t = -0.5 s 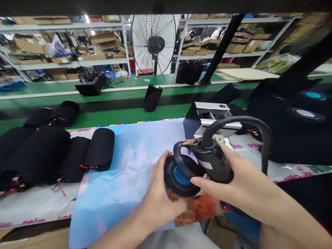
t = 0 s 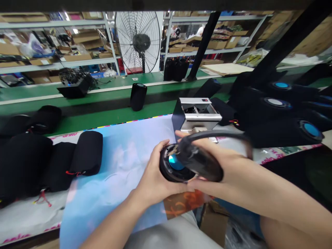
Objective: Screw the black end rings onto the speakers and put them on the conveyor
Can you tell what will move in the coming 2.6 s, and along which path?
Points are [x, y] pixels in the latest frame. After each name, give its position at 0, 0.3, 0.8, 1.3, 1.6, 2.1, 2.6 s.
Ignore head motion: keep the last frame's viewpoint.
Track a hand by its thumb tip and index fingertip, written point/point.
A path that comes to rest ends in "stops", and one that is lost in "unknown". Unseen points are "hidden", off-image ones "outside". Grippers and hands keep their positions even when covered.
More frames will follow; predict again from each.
black electric screwdriver: [201, 163] [208, 159] [227, 160] [210, 160] [211, 157] [205, 157] [249, 142]
black end ring: [176, 160] [178, 159] [187, 157] [179, 161] [180, 161] [180, 162] [177, 159]
left hand: [196, 190]/[169, 142] [198, 187]/[166, 140] [192, 184]/[180, 141] [195, 188]/[166, 133] [196, 189]/[166, 134] [193, 188]/[170, 138] [193, 176]/[172, 143]
right hand: [190, 178]/[176, 146] [184, 175]/[186, 142] [189, 174]/[192, 141] [186, 180]/[183, 144] [187, 174]/[188, 149] [188, 174]/[186, 154] [216, 142]/[214, 130]

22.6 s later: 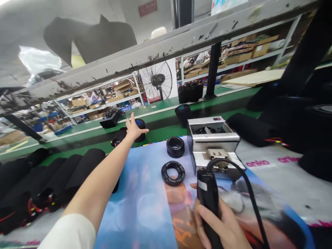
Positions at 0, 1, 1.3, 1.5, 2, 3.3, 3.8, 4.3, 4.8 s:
black cylindrical speaker: [139, 130] [147, 189] [145, 191] [146, 193] [142, 188] [144, 190] [152, 189] [151, 188] [149, 189]
black electric screwdriver: [209, 204] [177, 169] [177, 168] [178, 165] [201, 190] hidden [164, 171] [163, 174] [155, 175]
black end ring: [173, 172] [168, 174] [169, 174] [168, 172] [194, 198] hidden [145, 188] stops
left hand: [148, 129]/[136, 114] [157, 208]/[140, 169] [153, 211]/[138, 170] [152, 213]/[140, 172] [153, 213]/[138, 168] [156, 201]/[128, 164] [164, 220]/[145, 169] [163, 214]/[145, 169] [161, 230]/[143, 169]
right hand: [196, 202]/[193, 203] [174, 185]/[173, 168] [174, 181]/[174, 167] [172, 179]/[179, 165] [190, 201]/[197, 186] unknown

